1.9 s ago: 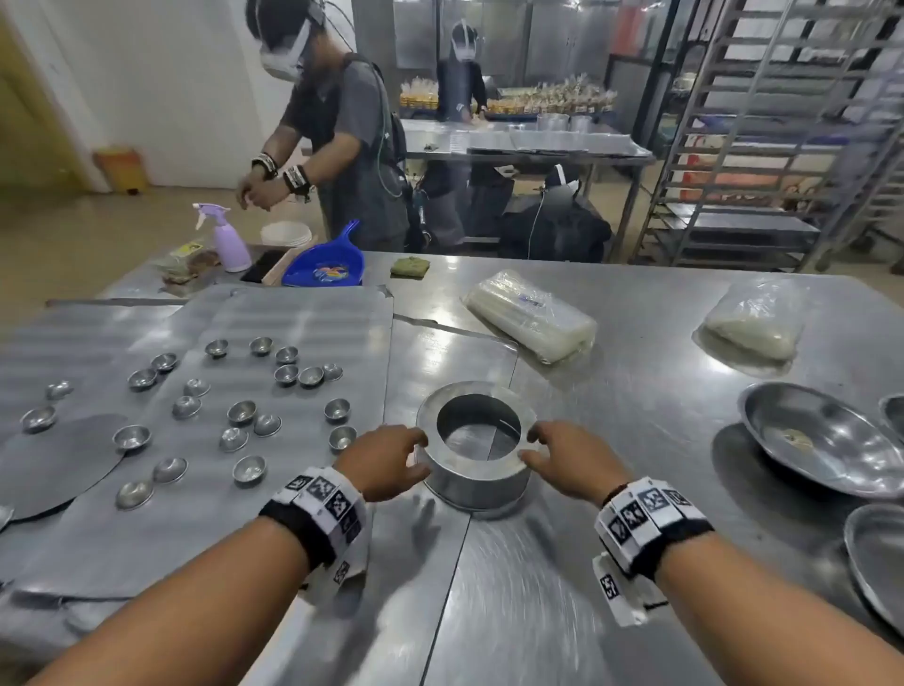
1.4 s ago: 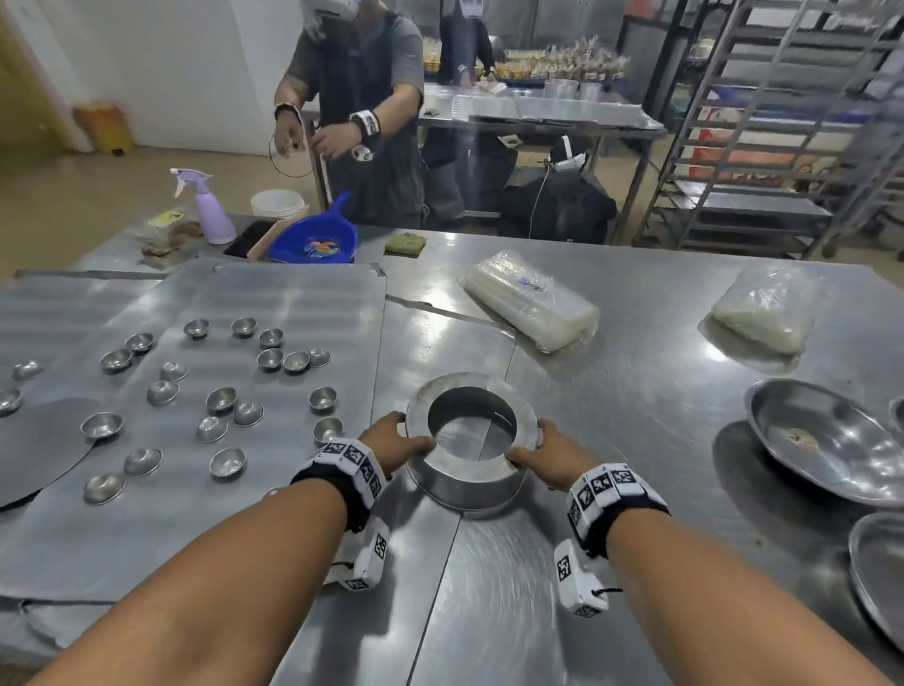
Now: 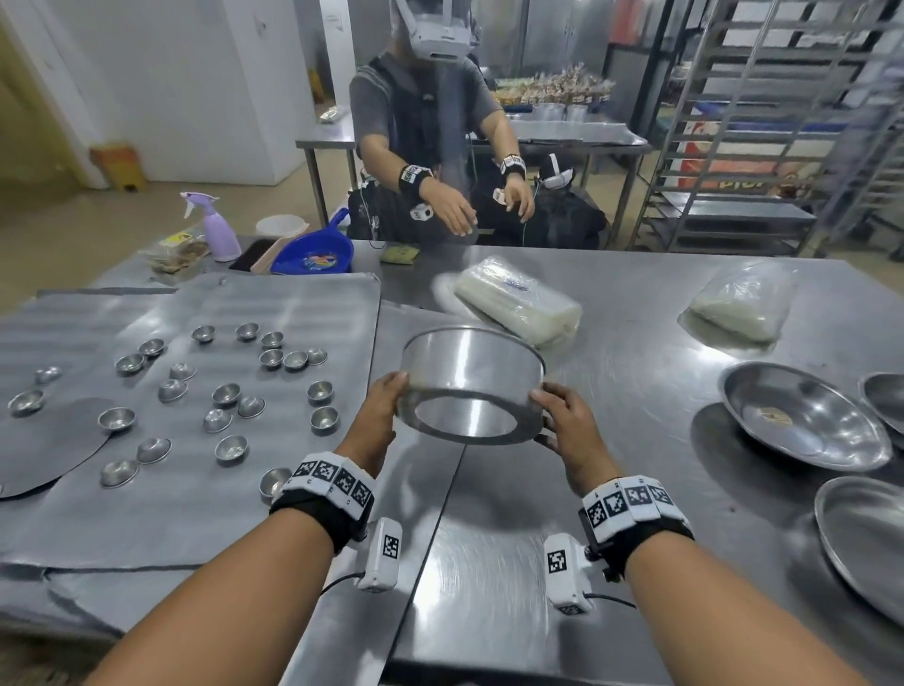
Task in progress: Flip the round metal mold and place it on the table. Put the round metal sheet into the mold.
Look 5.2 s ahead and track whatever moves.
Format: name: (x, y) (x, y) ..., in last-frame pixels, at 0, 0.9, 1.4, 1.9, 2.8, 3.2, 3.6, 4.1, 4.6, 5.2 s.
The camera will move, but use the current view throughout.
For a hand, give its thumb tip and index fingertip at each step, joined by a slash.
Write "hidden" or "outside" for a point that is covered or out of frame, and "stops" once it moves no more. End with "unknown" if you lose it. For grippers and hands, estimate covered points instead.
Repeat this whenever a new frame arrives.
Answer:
round metal mold: (472, 383) (485, 463) (482, 464) (498, 460) (555, 468) stops
small metal cup: (116, 420) (116, 420) (116, 420) (116, 420) (116, 420) (116, 418) (133, 406) (148, 403) (145, 411) (152, 409)
left hand: (411, 367)/(415, 376) (444, 476)/(443, 433) (444, 466)/(429, 440) (360, 456)/(352, 458) outside outside outside outside outside outside
right hand: (534, 392)/(536, 388) (545, 488)/(551, 453) (542, 478)/(544, 453) (426, 444)/(432, 438) (88, 445)/(113, 432) (93, 430)/(115, 401) (120, 416)/(126, 410) (128, 411)/(140, 398) (117, 413)/(143, 389) (75, 419)/(112, 403)

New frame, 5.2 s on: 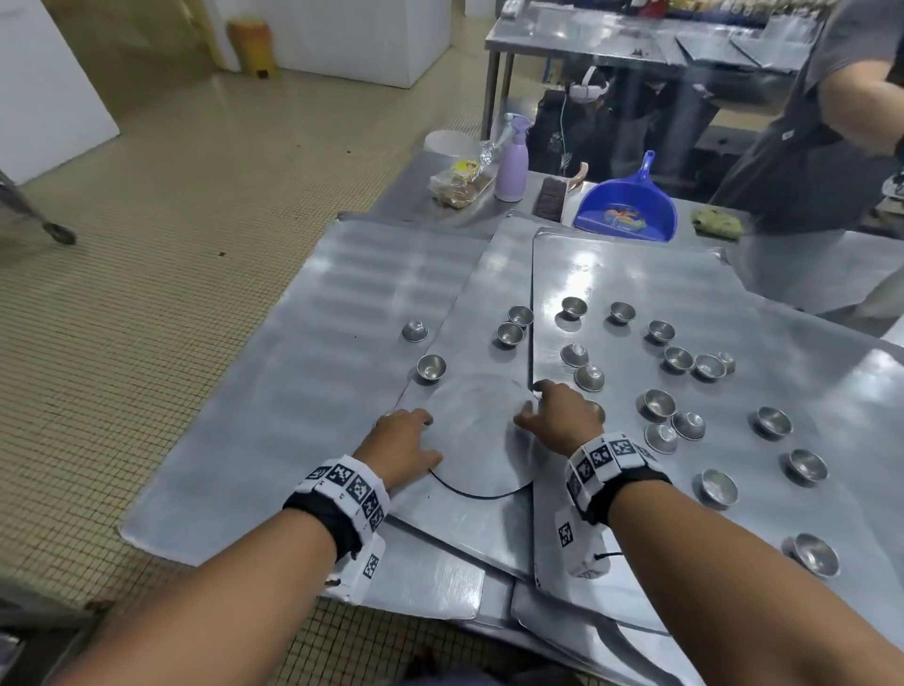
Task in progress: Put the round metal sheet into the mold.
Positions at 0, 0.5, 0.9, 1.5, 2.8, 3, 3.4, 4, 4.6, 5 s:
round metal sheet: (480, 436) (475, 440) (485, 432) (499, 416) (755, 491) (841, 535) outside outside outside outside
left hand: (439, 453)/(429, 417) (439, 457)/(420, 410) (442, 434)/(413, 391) (464, 377)/(458, 382) (701, 467)/(671, 429) (787, 506)/(741, 454) outside/(888, 496) outside outside outside
right hand: (520, 410)/(535, 391) (506, 427)/(528, 413) (524, 420)/(535, 395) (557, 401)/(573, 398) (810, 489)/(825, 467) outside outside outside outside outside

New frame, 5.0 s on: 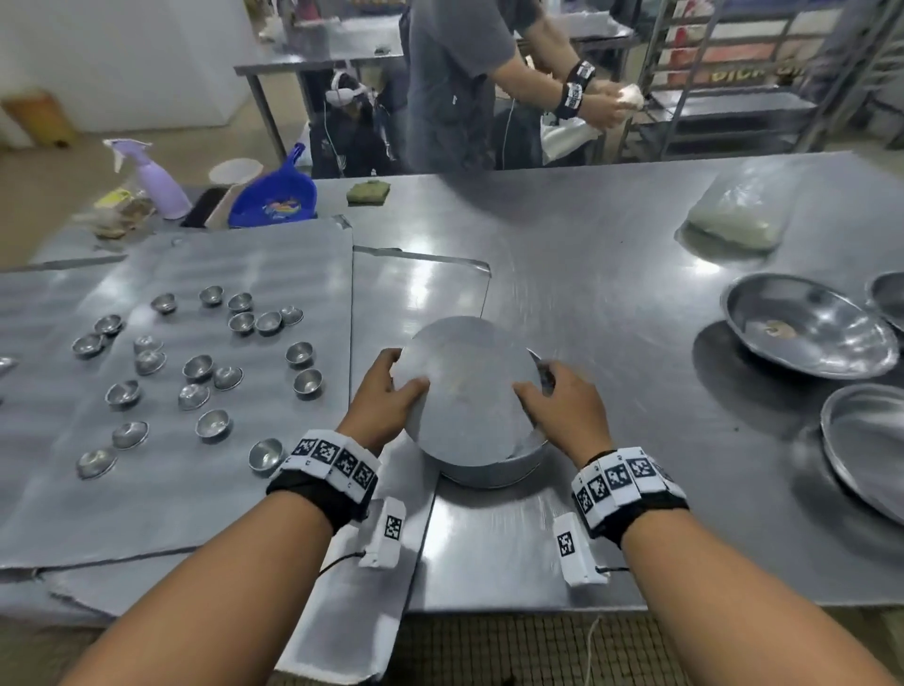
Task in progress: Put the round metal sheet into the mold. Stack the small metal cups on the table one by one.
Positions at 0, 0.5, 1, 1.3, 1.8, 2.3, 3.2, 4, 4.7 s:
round metal mold: (487, 453) (492, 414) (490, 414) (490, 412) (534, 420) (532, 417) stops
round metal sheet: (468, 392) (483, 404) (482, 420) (485, 418) (528, 427) (526, 422) (550, 419) stops
small metal cup: (267, 455) (267, 455) (267, 455) (267, 455) (267, 455) (267, 455) (267, 456) (266, 455) (263, 435)
left hand: (429, 376)/(417, 356) (459, 390)/(452, 380) (444, 406)/(424, 373) (443, 421)/(427, 392) (482, 417)/(486, 388) (463, 402)/(451, 393) (199, 443)/(192, 428) (191, 429)/(192, 430) (188, 437)/(205, 423)
right hand: (521, 383)/(532, 371) (546, 394)/(546, 386) (552, 398)/(549, 384) (561, 403)/(556, 384) (599, 426)/(604, 398) (579, 396)/(585, 375) (254, 479)/(266, 430) (237, 473)/(249, 446) (236, 453)/(250, 425)

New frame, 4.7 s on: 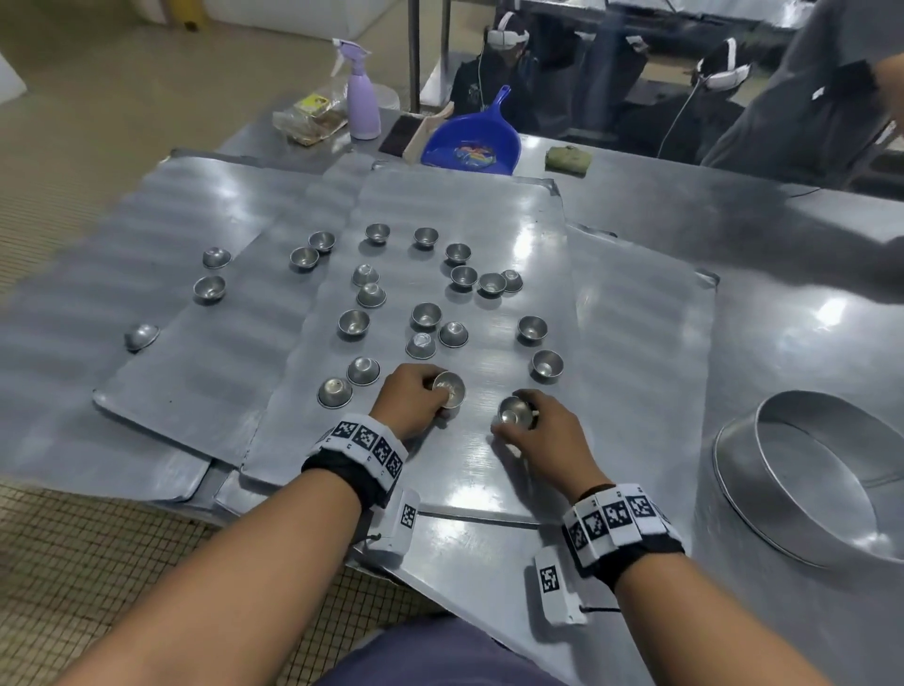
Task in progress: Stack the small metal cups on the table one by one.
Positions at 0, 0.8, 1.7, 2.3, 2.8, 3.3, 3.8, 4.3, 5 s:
small metal cup: (446, 390) (473, 378) (468, 382) (463, 377) (461, 368) (456, 373) (457, 375) (451, 378) (389, 397)
small metal cup: (547, 366) (540, 370) (527, 382) (479, 377) hidden hidden hidden hidden hidden
small metal cup: (531, 330) (531, 330) (531, 330) (531, 330) (531, 330) (530, 330) (528, 338) (515, 366) (409, 384)
left hand: (439, 394)/(453, 383) (476, 389)/(477, 386) (465, 392)/(470, 394) (459, 361)/(473, 376) (458, 369)/(464, 376) (452, 378)/(459, 379) (456, 385)/(458, 386) (451, 388)/(456, 393) (393, 374)/(400, 391)
right hand: (498, 428)/(510, 401) (510, 381)/(528, 352) (516, 390)/(530, 362) (468, 388)/(482, 351) (464, 383)/(477, 347) (522, 335)/(540, 309) (518, 348)/(526, 328) (496, 374)/(514, 352) (391, 405)/(406, 366)

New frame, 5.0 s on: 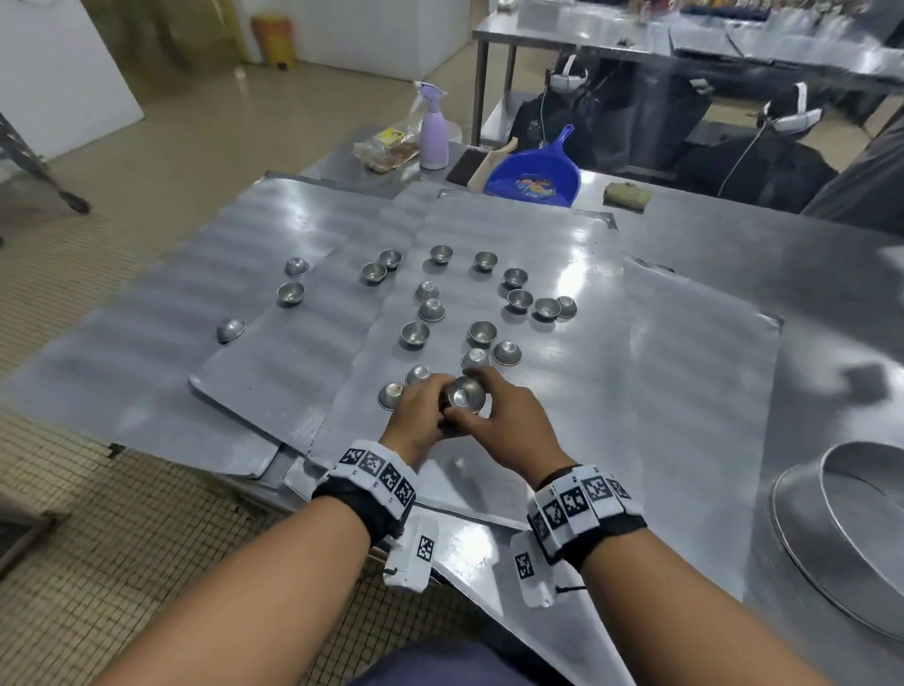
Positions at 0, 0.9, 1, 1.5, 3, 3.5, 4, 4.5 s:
small metal cup: (452, 400) (449, 398) (450, 400) (463, 399) (429, 399) (347, 406) (339, 409) (362, 401)
small metal cup: (507, 352) (509, 354) (509, 357) (518, 373) (460, 380) hidden hidden hidden
small metal cup: (393, 396) (393, 396) (393, 396) (393, 396) hidden (396, 401) (391, 401) (410, 408)
left hand: (453, 382)/(459, 398) (448, 398)/(453, 405) (448, 397)/(453, 404) (462, 394)/(462, 403) (428, 383)/(437, 397) (352, 408)/(359, 411) (339, 411)/(348, 412) (361, 405)/(368, 405)
right hand: (450, 409)/(465, 376) (517, 367)/(509, 352) (516, 365)/(513, 357) (519, 380)/(524, 367) (449, 397)/(455, 366) (398, 399)/(393, 370) (399, 405)/(389, 396) (417, 411)/(410, 400)

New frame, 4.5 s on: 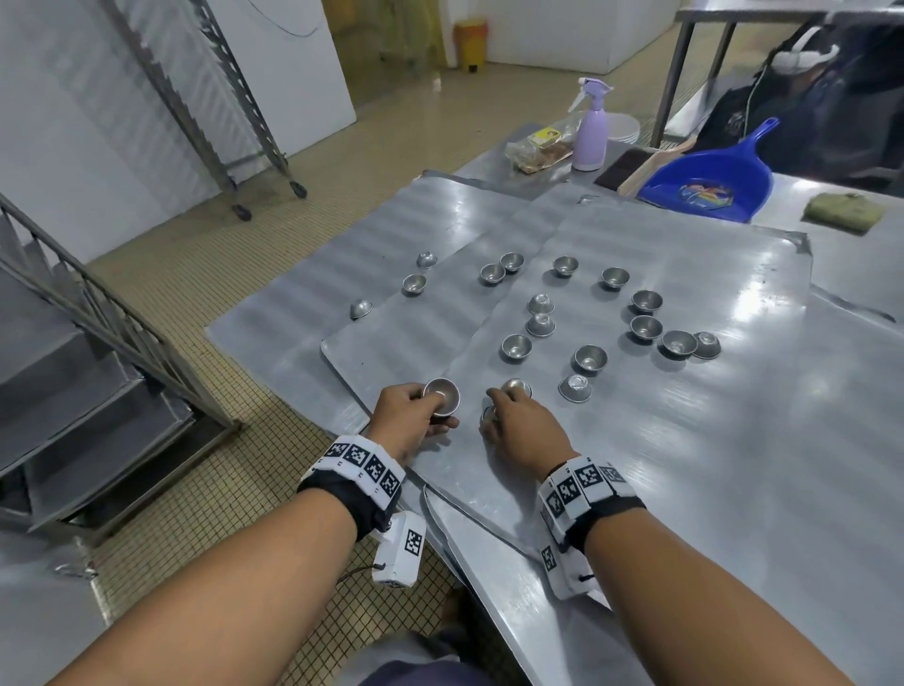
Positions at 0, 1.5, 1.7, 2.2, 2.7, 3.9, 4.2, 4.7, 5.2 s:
small metal cup: (441, 397) (486, 407) (465, 396) (462, 399) (467, 401) (503, 367) (514, 357) (513, 355) (529, 365)
small metal cup: (517, 389) hidden (516, 391) (516, 397) (526, 407) (522, 361) (515, 352) hidden hidden
left hand: (438, 400)/(445, 402) (490, 397)/(493, 409) (464, 399)/(468, 404) (459, 400)/(466, 406) (465, 403)/(470, 409) (513, 350)/(511, 367) (521, 345)/(514, 359) (510, 358)/(505, 363) (525, 365)/(524, 373)
right hand: (492, 420)/(489, 407) (476, 423)/(494, 379) (520, 401)/(524, 370) (517, 408)/(520, 394) (530, 419)/(528, 402) (499, 368)/(534, 349) (487, 363)/(521, 339) (552, 387)/(566, 375) (565, 398)/(588, 388)

